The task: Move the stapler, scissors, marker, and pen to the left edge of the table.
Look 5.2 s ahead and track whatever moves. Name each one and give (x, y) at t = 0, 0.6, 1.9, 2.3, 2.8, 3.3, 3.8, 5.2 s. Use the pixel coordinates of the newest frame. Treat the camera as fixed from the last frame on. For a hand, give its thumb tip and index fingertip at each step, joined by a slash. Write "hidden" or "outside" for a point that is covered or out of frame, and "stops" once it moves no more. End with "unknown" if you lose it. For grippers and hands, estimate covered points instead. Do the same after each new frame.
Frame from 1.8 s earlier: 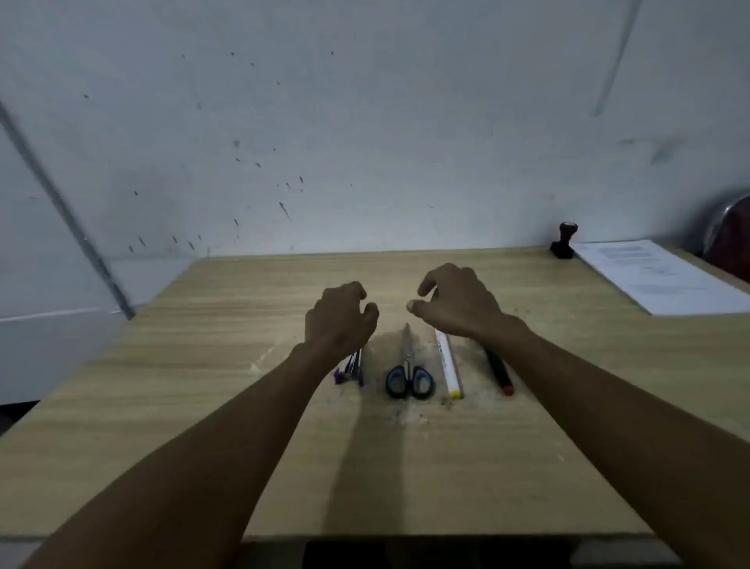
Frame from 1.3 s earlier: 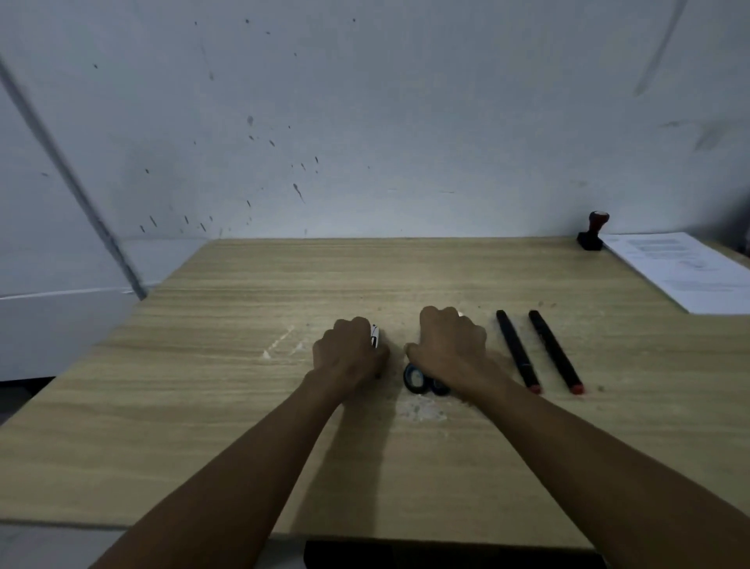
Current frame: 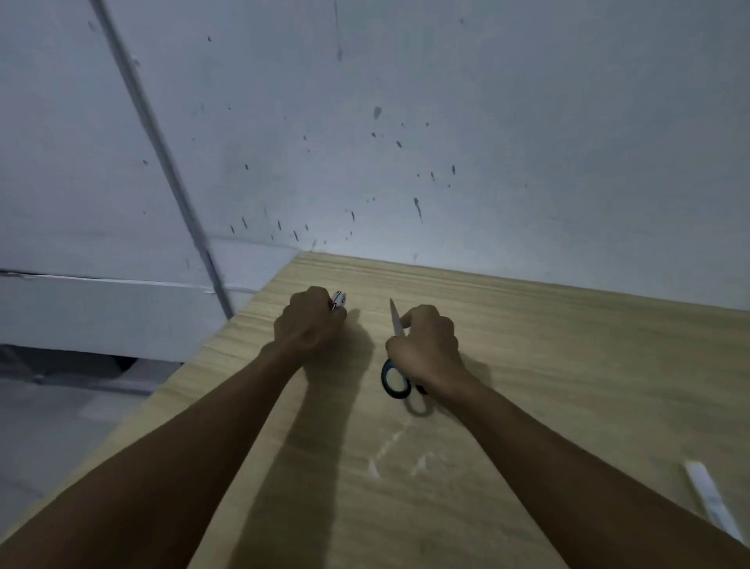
small purple and metal stapler: (336, 304) (320, 256) (310, 267) stops
scissors with dark blue handles: (401, 355) (350, 296) (343, 271) (333, 285) stops
white marker with yellow end: (715, 504) (715, 504) (715, 504) (715, 504) (715, 504) (700, 536) (577, 431) (372, 268)
black pen with red end: outside outside outside outside outside outside (720, 503) (392, 288)
left hand: (341, 303)/(328, 309) (320, 255)/(311, 262) (350, 284)/(343, 278) (410, 271)/(404, 257) (645, 397)/(624, 398) outside/(689, 472) (612, 421)/(576, 428) (375, 272)/(364, 269)
right hand: (396, 344)/(401, 328) (349, 288)/(351, 281) (418, 296)/(412, 277) (467, 310)/(456, 290) (701, 423)/(679, 396) outside (715, 492)/(741, 464) (390, 282)/(392, 275)

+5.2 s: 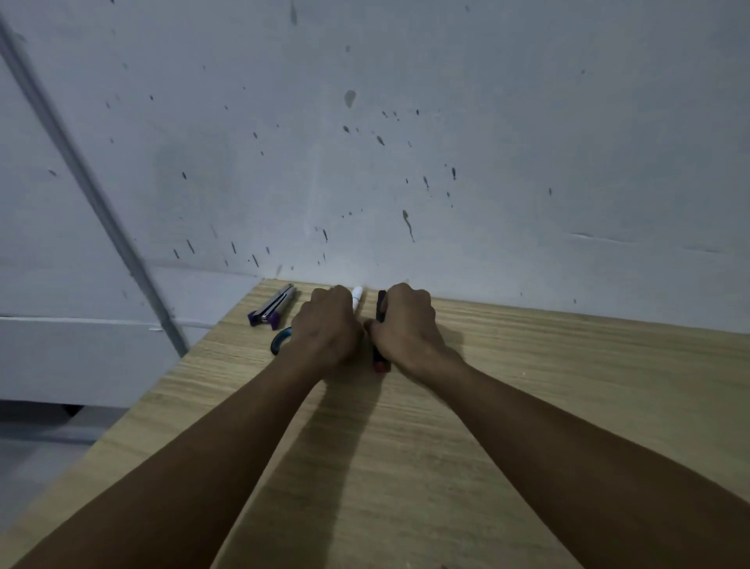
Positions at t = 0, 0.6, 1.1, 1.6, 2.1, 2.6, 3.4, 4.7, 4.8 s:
white marker with yellow end: (354, 307) (354, 306) (350, 315) (346, 325) stops
black pen with red end: (381, 332) (372, 326) (375, 313) (364, 308) stops
black pen with red end: outside outside outside outside outside outside (452, 427) (434, 311) (442, 328)
left hand: (357, 313)/(343, 310) (353, 310)/(340, 303) (373, 294)/(363, 293) (635, 428)/(618, 422) outside outside (460, 414)/(467, 447) (432, 328)/(410, 317) (454, 327)/(432, 320)
right hand: (378, 325)/(381, 316) (378, 326)/(376, 314) (408, 332)/(417, 312) (694, 493)/(689, 454) outside outside (642, 560)/(643, 513) (561, 403)/(570, 378) (584, 404)/(592, 379)

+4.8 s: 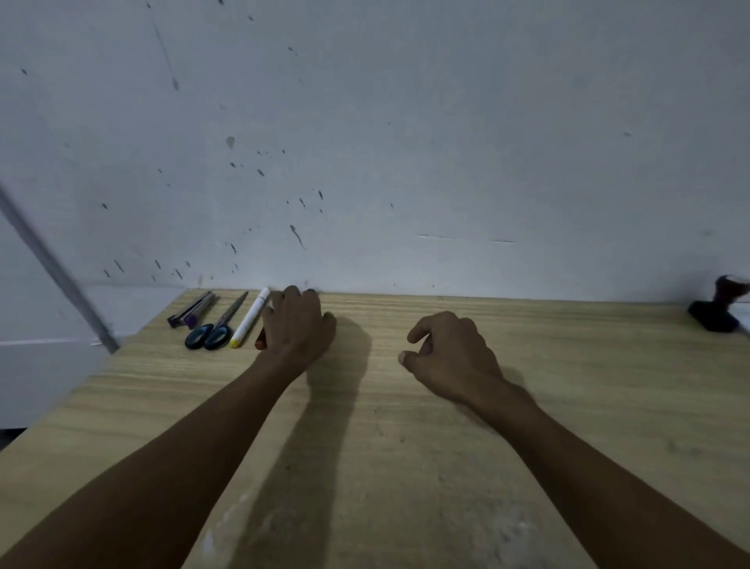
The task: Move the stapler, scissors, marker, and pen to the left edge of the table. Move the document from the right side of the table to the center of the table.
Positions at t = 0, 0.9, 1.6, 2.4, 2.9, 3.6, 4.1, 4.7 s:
white printed paper document: outside outside outside outside outside outside outside (616, 316)
left hand: (326, 311)/(312, 308) (747, 451)/(734, 419) outside outside outside outside outside (572, 327)/(637, 279)
right hand: (398, 354)/(411, 337) outside outside outside outside outside outside outside

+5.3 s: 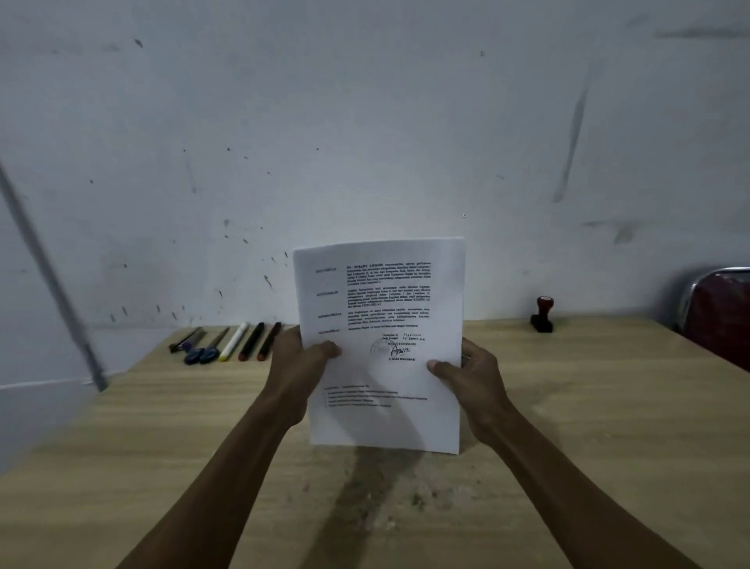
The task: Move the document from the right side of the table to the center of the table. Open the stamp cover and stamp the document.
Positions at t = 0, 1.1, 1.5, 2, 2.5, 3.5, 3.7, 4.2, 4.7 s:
white printed paper document: (382, 346) (394, 458) (394, 463) (393, 464) (385, 469) stops
rubber stamp with red handle: (543, 314) (543, 314) (543, 314) (543, 314) (543, 314) (543, 314) (542, 313) (539, 329) (520, 386)
left hand: (336, 349)/(342, 327) (345, 440)/(335, 429) (345, 447)/(329, 435) (344, 446)/(321, 432) (383, 405)/(366, 384) (509, 333)/(504, 321) (502, 332)/(500, 319) (495, 336)/(492, 323) (494, 406)/(482, 364)
right hand: (429, 364)/(429, 342) (452, 447)/(438, 439) (453, 460)/(459, 452) (453, 463)/(460, 453) (467, 432)/(470, 402) (534, 332)/(557, 326) (534, 325)/(554, 325) (529, 337)/(537, 347) (497, 398)/(515, 398)

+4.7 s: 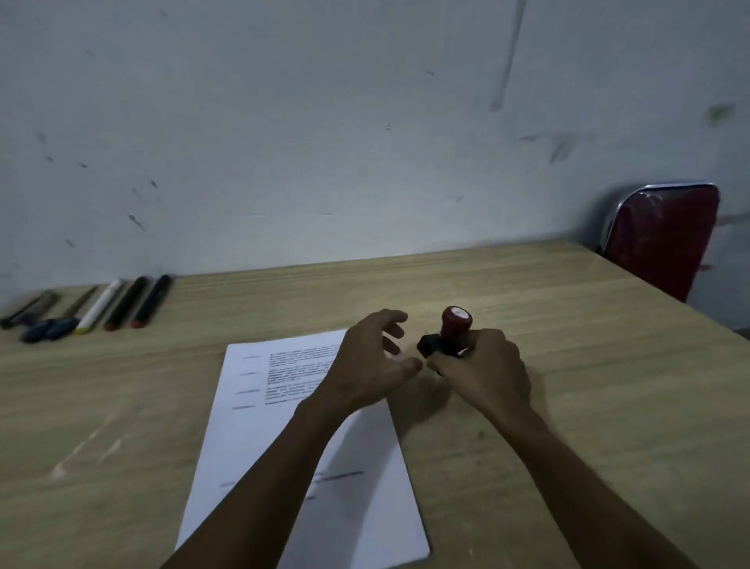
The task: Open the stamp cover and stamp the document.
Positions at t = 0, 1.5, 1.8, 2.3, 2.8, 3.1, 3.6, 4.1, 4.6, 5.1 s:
rubber stamp with red handle: (450, 333) (459, 392) (461, 395) (472, 378) (496, 382) (502, 379) (476, 389) (455, 397) (376, 400) (360, 401)
black stamp cover: hidden (414, 395) (415, 399) (408, 390) (412, 388) (429, 387) (427, 397) (421, 398) stops
left hand: (421, 361)/(408, 311) (451, 433)/(446, 399) (450, 432)/(445, 400) (450, 410)/(415, 363) (440, 415)/(417, 362) (466, 414)/(427, 371) (447, 417)/(420, 390) (426, 404)/(394, 350) (276, 386)/(268, 367) (277, 403)/(269, 383)
right hand: (425, 350)/(445, 346) (426, 388)/(436, 392) (429, 391)/(437, 395) (438, 376)/(455, 380) (463, 374)/(477, 381) (475, 369)/(494, 361) (475, 358)/(471, 380) (453, 366)/(457, 376) (360, 384)/(375, 387) (344, 384)/(364, 372)

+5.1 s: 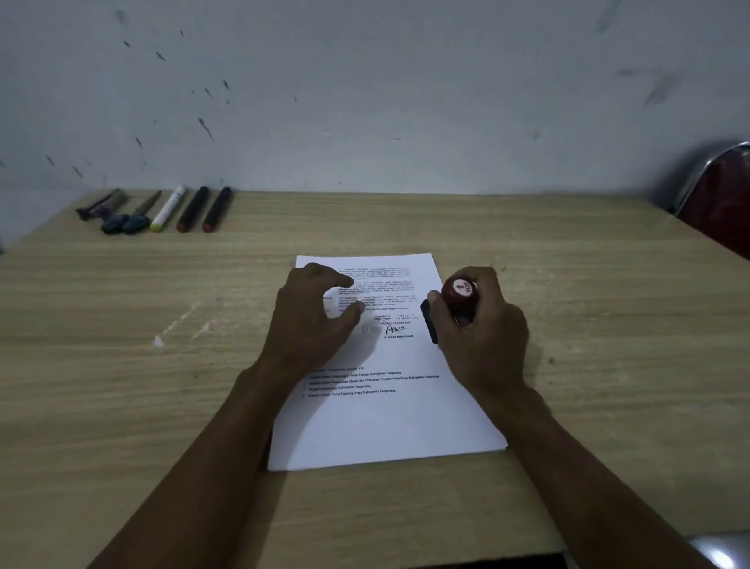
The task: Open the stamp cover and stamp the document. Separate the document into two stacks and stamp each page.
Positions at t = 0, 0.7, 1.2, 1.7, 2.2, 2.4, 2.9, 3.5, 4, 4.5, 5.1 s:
white printed paper document: (375, 354) (375, 354) (375, 354) (375, 354) (375, 354) (375, 354) (375, 354) (375, 354) (375, 354) (374, 352) (371, 339)
rubber stamp with red handle: (450, 306) (438, 313) (435, 313) (434, 314) (435, 315) (442, 309) (544, 289) (511, 301) stops
left hand: (363, 302)/(351, 286) (376, 325)/(365, 310) (375, 325)/(364, 308) (374, 326)/(365, 309) (375, 325)/(364, 310) (376, 326)/(365, 308) (338, 279)/(333, 281) (336, 286)/(333, 283) (320, 297)/(278, 303) (309, 301)/(293, 311) (290, 283)/(293, 304)
right hand: (434, 290)/(453, 282) (421, 298)/(435, 285) (419, 302)/(427, 285) (421, 305)/(428, 285) (421, 304)/(429, 284) (426, 292)/(438, 273) (533, 263)/(564, 263) (489, 286)/(517, 270) (486, 315)/(532, 312) (433, 350)/(466, 351) (441, 338)/(470, 337)

